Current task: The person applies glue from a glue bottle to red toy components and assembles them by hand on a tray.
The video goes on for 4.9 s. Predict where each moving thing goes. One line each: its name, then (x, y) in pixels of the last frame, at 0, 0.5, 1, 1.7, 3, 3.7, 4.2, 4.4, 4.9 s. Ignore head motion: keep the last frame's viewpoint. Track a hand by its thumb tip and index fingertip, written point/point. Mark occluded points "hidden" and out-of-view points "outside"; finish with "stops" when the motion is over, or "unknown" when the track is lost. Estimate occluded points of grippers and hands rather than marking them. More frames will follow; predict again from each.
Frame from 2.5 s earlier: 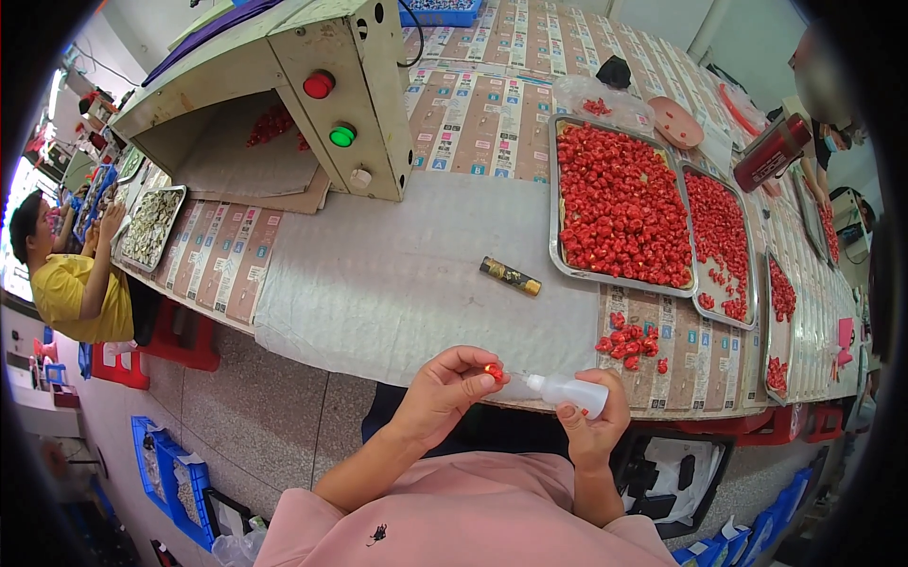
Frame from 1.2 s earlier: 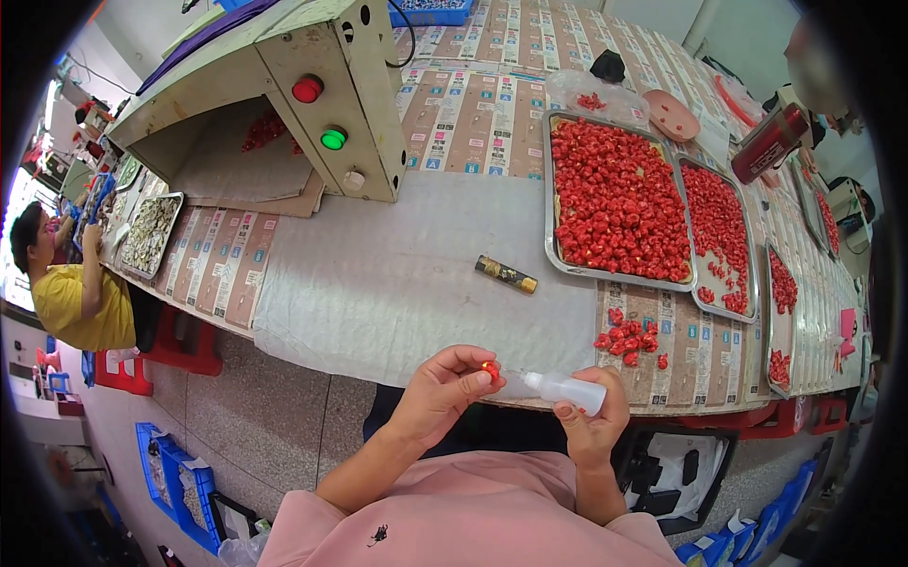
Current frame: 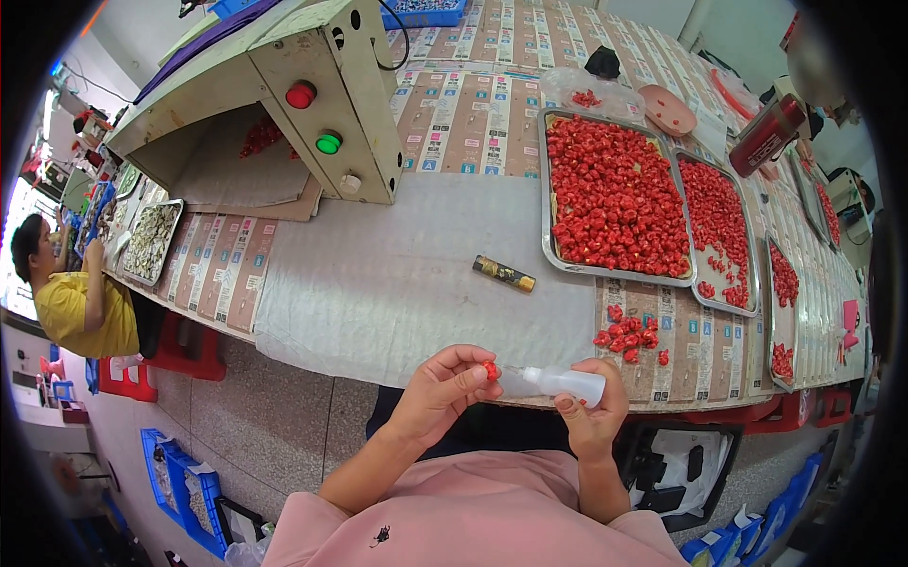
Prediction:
white glue bottle: (569, 384) (571, 387) (568, 391) (566, 393) (569, 385) (528, 338) (514, 329) (506, 330) (506, 330)
red toy body: (491, 370) (493, 370) (493, 367) (489, 362) (490, 364) (478, 377) (478, 389) (479, 393) (324, 385)
left hand: (480, 370)/(487, 358) (485, 374)/(488, 360) (485, 376)/(482, 360) (486, 379)/(486, 353) (483, 377)/(486, 356) (463, 376)/(481, 366) (461, 387)/(480, 376) (461, 392)/(477, 379) (314, 392)/(322, 376)
right hand: (557, 402)/(578, 370) (557, 404)/(581, 372) (554, 408)/(579, 376) (551, 408)/(576, 378) (554, 403)/(577, 372) (518, 347)/(537, 322) (516, 343)/(530, 308) (569, 324)/(573, 301) (347, 283)/(335, 268)

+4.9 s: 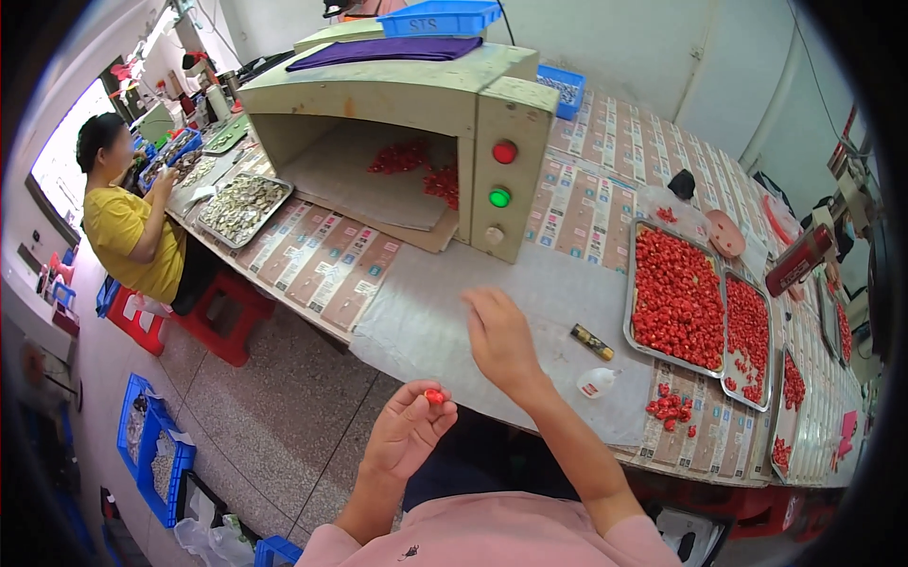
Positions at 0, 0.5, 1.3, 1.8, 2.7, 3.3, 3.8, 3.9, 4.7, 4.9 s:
red toy body: (434, 397) (420, 441) (397, 406) (485, 428) (516, 442) (518, 449) (525, 450) (527, 449) (537, 455) (538, 459)
small red toy part: hidden hidden (416, 389) (492, 428) (521, 443) (522, 450) (529, 450) (531, 449) (542, 455) (543, 459)
left hand: (422, 400)/(434, 388) (406, 444)/(418, 432) (387, 412)/(392, 396) (481, 434)/(486, 419) (516, 449)/(521, 433) (518, 455)/(523, 438) (524, 456)/(530, 439) (526, 456)/(533, 438) (531, 460)/(539, 444) (535, 464)/(542, 449)
right hand: (475, 316)/(469, 300) (428, 197)/(430, 193) (421, 383)/(416, 377) (501, 431)/(498, 425) (526, 446)/(525, 440) (528, 453)/(527, 446) (536, 453)/(534, 445) (538, 454)/(535, 445) (546, 460)/(548, 453) (548, 460)/(549, 459)

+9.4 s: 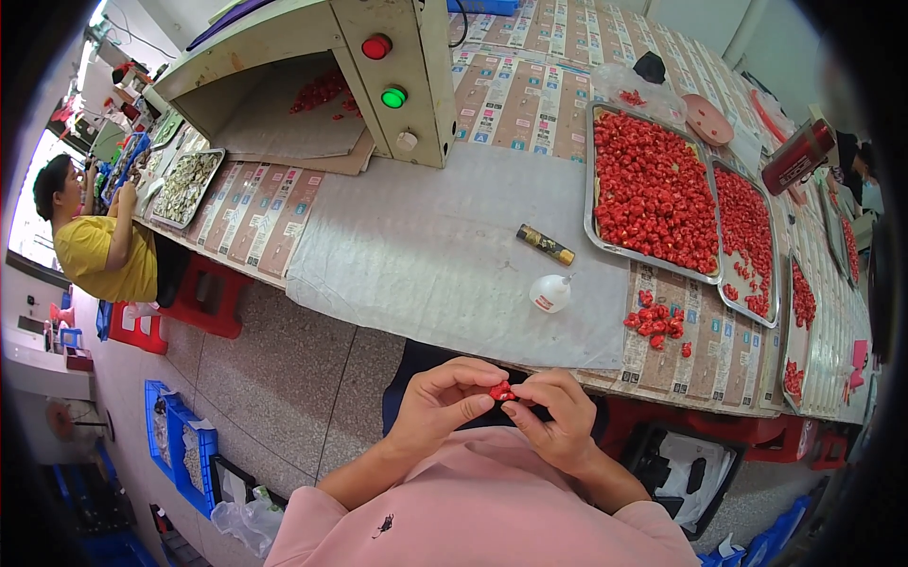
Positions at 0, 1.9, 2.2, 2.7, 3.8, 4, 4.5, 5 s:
red toy body: (499, 391) (501, 401) (507, 393) (517, 387) (592, 367) (593, 372) (597, 383) (592, 380)
small red toy part: (508, 394) (505, 401) (511, 393) (521, 388) (595, 369) (596, 373) (599, 385) (596, 381)
left hand: (489, 402)/(499, 380) (497, 400)/(504, 391) (496, 398)/(505, 382) (508, 394)/(519, 375) (585, 371)/(592, 361) (586, 375)/(594, 366) (590, 389)/(599, 380) (584, 386)/(593, 365)
right hand: (507, 406)/(518, 389) (510, 398)/(517, 400) (519, 394)/(521, 395) (529, 392)/(529, 385) (597, 377)/(596, 373) (598, 381)/(598, 378) (603, 390)/(603, 390) (602, 382)/(598, 380)

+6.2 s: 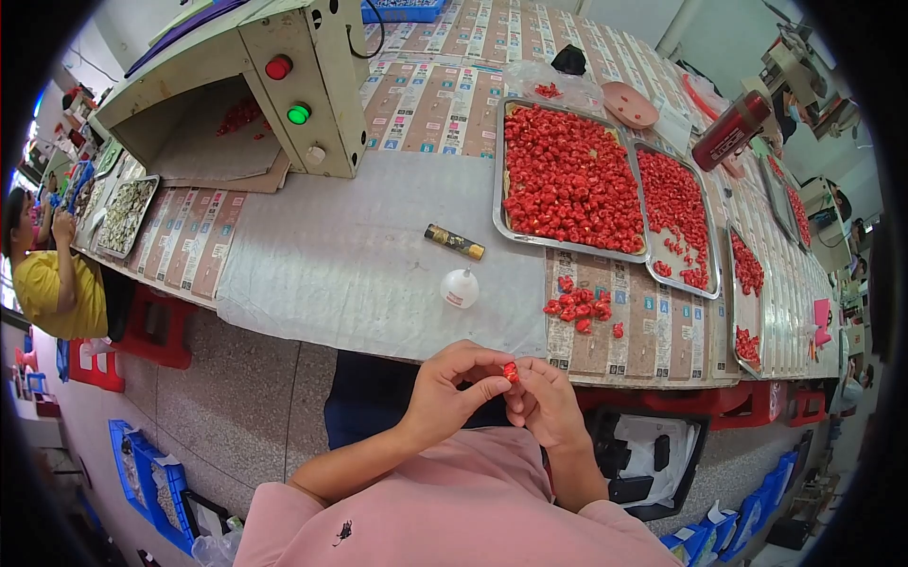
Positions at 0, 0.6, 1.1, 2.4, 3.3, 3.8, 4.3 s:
right hand: (524, 368)/(511, 374) (524, 367)/(515, 381) (525, 373)/(500, 377) (528, 377)/(520, 381) (528, 373)/(521, 383) (519, 390)/(523, 381) (517, 389)/(521, 383)

